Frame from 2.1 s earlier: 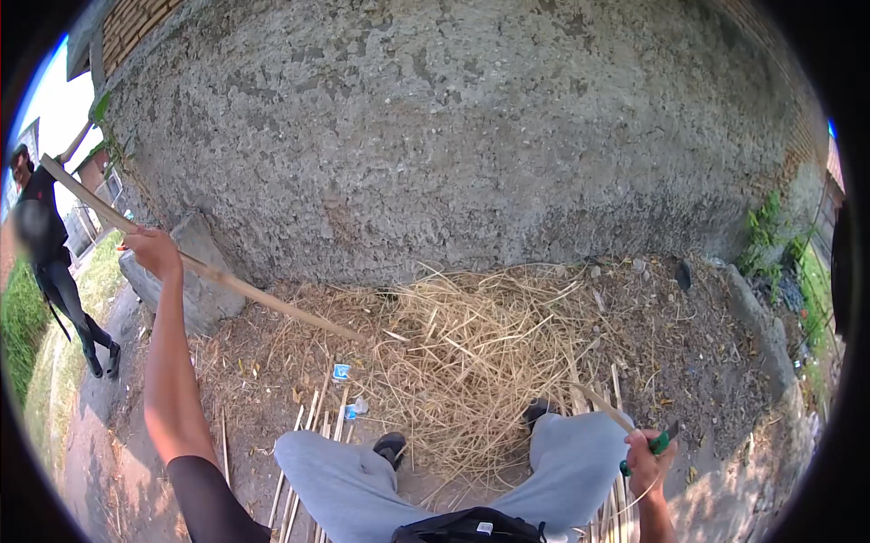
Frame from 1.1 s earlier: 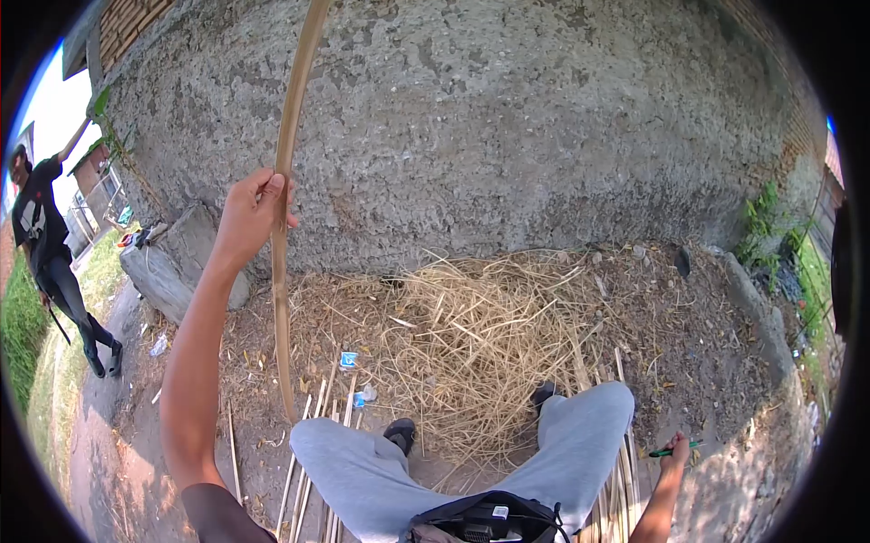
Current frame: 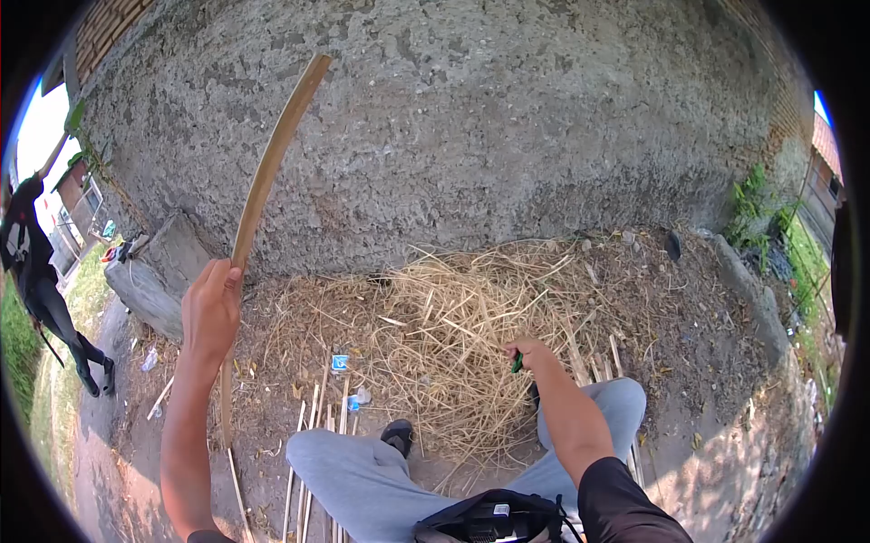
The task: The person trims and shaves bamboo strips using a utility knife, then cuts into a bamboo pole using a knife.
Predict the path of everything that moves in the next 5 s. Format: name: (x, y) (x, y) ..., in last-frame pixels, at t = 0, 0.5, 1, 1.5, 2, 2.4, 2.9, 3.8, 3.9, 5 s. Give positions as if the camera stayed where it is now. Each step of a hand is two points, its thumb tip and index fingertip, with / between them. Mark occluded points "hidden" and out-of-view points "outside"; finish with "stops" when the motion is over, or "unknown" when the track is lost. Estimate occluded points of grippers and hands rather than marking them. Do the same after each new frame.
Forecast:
long flat bamboo strip: (238, 265) (223, 285) (373, 356) (487, 301) (476, 317) (465, 329) (469, 318) (475, 315) (479, 310) (501, 328)
green utility knife: (518, 360) (519, 333) (464, 355) (568, 296) (549, 312) (537, 318) (556, 307) (550, 304) (559, 300) (565, 320)
left hand: (233, 269)/(229, 277) (220, 290)/(214, 301) (379, 352)/(373, 357) (474, 325)/(467, 280) (479, 329)/(484, 307) (448, 329)/(452, 327) (435, 319)/(433, 323) (427, 319)/(424, 323) (409, 316)/(407, 317) (450, 352)/(452, 331)
right hand: (502, 341)/(505, 343) (520, 340)/(529, 319) (433, 350)/(431, 354) (548, 274)/(545, 285) (529, 294)/(527, 306) (517, 301)/(511, 315) (537, 288)/(534, 302) (532, 287)/(527, 302) (544, 281)/(538, 294) (601, 270)/(590, 298)

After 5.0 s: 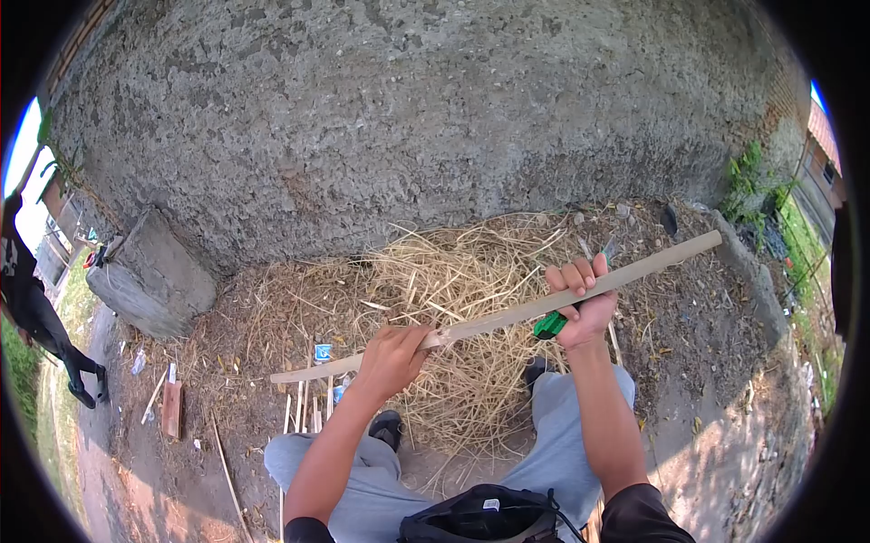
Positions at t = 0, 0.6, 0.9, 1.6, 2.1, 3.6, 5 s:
long flat bamboo strip: (487, 323) (378, 279) (421, 337) (431, 352) (423, 362) (425, 363) (426, 351)
green utility knife: (563, 312) (552, 288) (520, 294) (468, 333) (451, 353) (449, 358) (451, 333)
left hand: (429, 350)/(430, 325) (375, 294)/(378, 320) (415, 348)/(419, 375) (422, 360)/(428, 379) (440, 380)/(423, 402) (421, 395)/(418, 396) (416, 408)/(410, 409)
right hand: (605, 252)/(594, 286) (549, 267)/(546, 261) (511, 305)/(515, 281) (468, 342)/(472, 331) (451, 360)/(453, 344) (447, 363)/(453, 359) (451, 340)/(454, 334)

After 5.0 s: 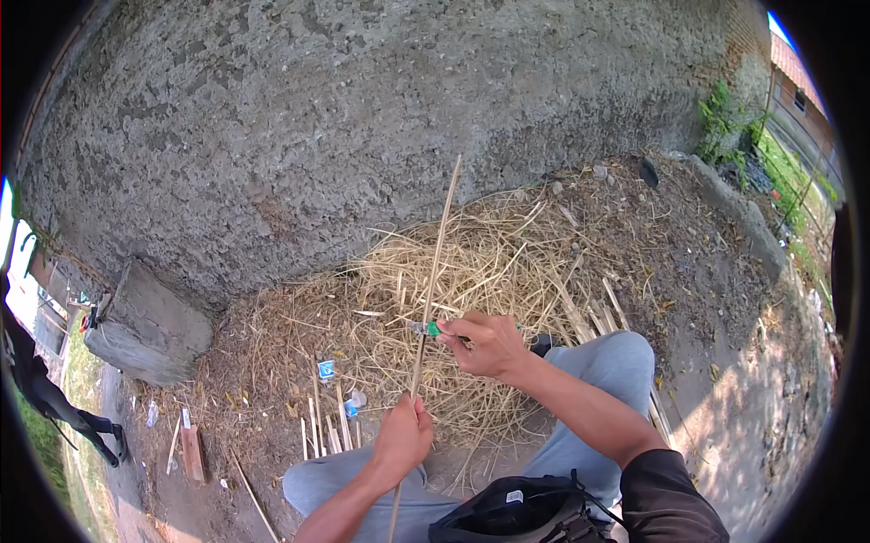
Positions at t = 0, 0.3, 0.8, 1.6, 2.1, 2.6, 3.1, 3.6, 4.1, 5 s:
long flat bamboo strip: (420, 353) (419, 352) (429, 350) (423, 353) (423, 367) (429, 412) (387, 453) (323, 397) (389, 358) (425, 369)
green utility knife: (442, 330) (441, 329) (457, 336) (444, 329) (445, 322) (503, 269) (523, 277) (477, 335) (468, 338) (456, 352)
left hand: (421, 412)/(416, 414) (423, 414)/(418, 415) (428, 413)/(420, 419) (425, 413)/(420, 413) (432, 413)/(426, 411) (412, 479)/(406, 473) outside (321, 484)/(325, 483) (394, 397)/(404, 412) (441, 395)/(428, 410)
right hand: (443, 338)/(445, 330) (443, 338)/(444, 331) (449, 344)/(456, 342) (444, 337)/(448, 329) (443, 327)/(447, 321) (496, 270)/(500, 268) (514, 279)/(517, 280) (488, 356)/(491, 340) (465, 340)/(480, 341) (468, 356)/(470, 351)

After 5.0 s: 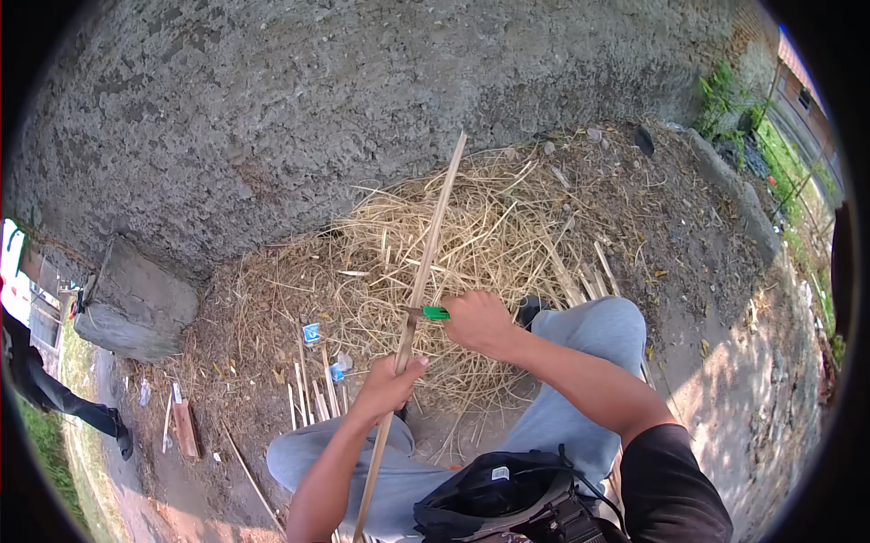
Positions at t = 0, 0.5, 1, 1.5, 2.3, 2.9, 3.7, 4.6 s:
long flat bamboo strip: (408, 333) (412, 338) (413, 332) (414, 325) (425, 350) (399, 407) (339, 350) (241, 218)
green utility knife: (440, 314) (432, 320) (433, 322) (437, 317) (457, 280) (476, 244) (520, 191) (455, 269)
left hand: (425, 360)/(411, 377) (440, 360)/(420, 377) (439, 364)/(412, 376) (435, 365)/(415, 377) (426, 397)/(418, 396) (389, 474)/(388, 475) (316, 470)/(298, 469) (265, 274)/(225, 208)
right hand: (453, 318)/(456, 313) (447, 322)/(448, 318) (447, 323)/(451, 320) (450, 319)/(453, 314) (466, 279)/(468, 278) (486, 248)/(487, 249) (500, 206)/(523, 217) (434, 289)/(446, 287)

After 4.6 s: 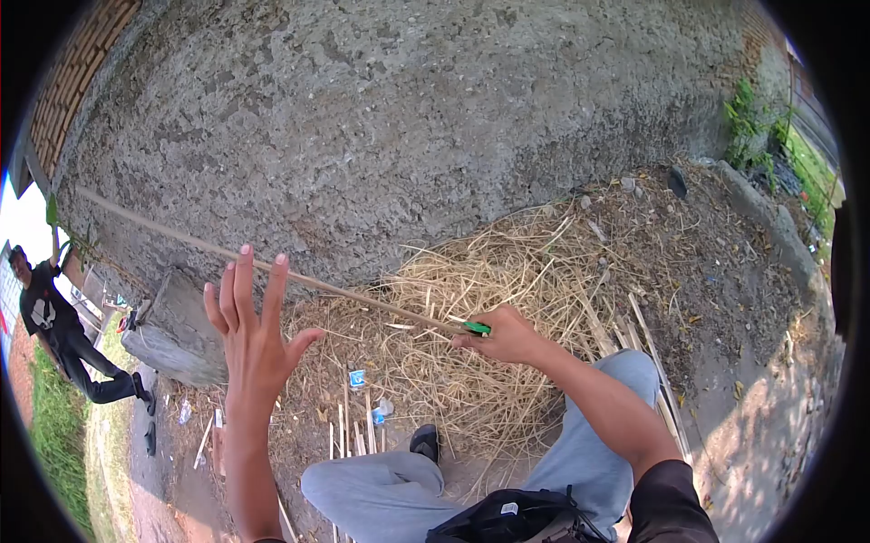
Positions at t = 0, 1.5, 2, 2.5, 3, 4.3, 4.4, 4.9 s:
long flat bamboo strip: (299, 278) (445, 258) (457, 259) (455, 258) (463, 262) (419, 272) (410, 274) (447, 265)
green utility knife: (478, 329) (471, 345) (483, 390) (490, 383) (503, 357) (449, 220) (443, 213) (493, 209)
left hand: (319, 327)/(290, 278) (436, 379)/(449, 400) (455, 391)/(466, 410) (462, 398)/(474, 417) (470, 402)/(486, 421) (434, 407)/(451, 428) (422, 408)/(442, 427) (456, 412)/(478, 430)
right hand: (459, 345)/(471, 343) (470, 355)/(477, 346) (492, 389)/(498, 386) (497, 372)/(500, 368) (504, 355)/(508, 352) (453, 217)/(457, 218) (450, 212)/(456, 213) (496, 215)/(499, 212)

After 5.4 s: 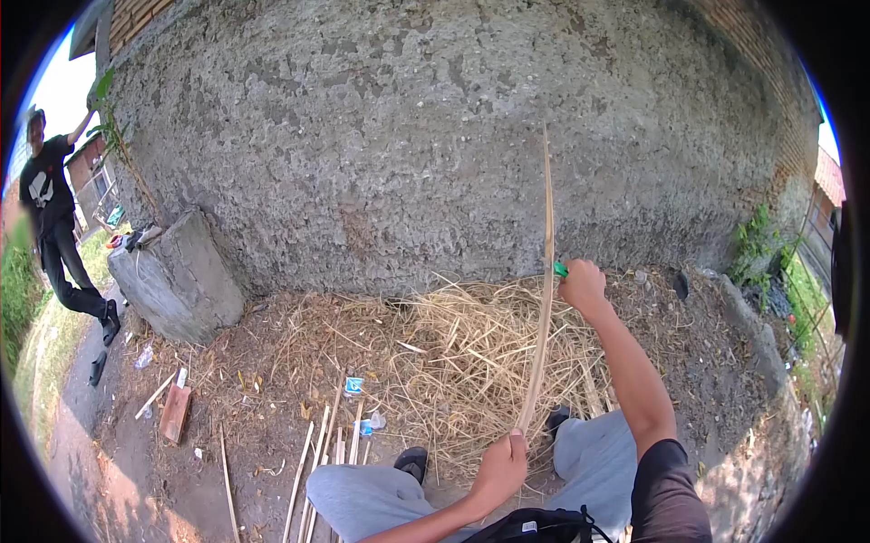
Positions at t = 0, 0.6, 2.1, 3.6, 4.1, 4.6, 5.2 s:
long flat bamboo strip: (546, 301) (487, 406) (617, 319) (538, 370) (521, 371) (511, 373) (530, 376)
green utility knife: (561, 269) (532, 359) (540, 399) (684, 396) hidden hidden hidden
left hand: (518, 432)/(524, 450) (362, 490)/(339, 487) (618, 179)/(626, 142) (515, 191)/(504, 149) (496, 185)/(482, 143) (482, 188)/(467, 146) (517, 187)/(506, 147)
right hand: (567, 281)/(568, 278) (534, 368)/(543, 360) (554, 414)/(554, 413) (672, 404)/(677, 396) outside outside outside

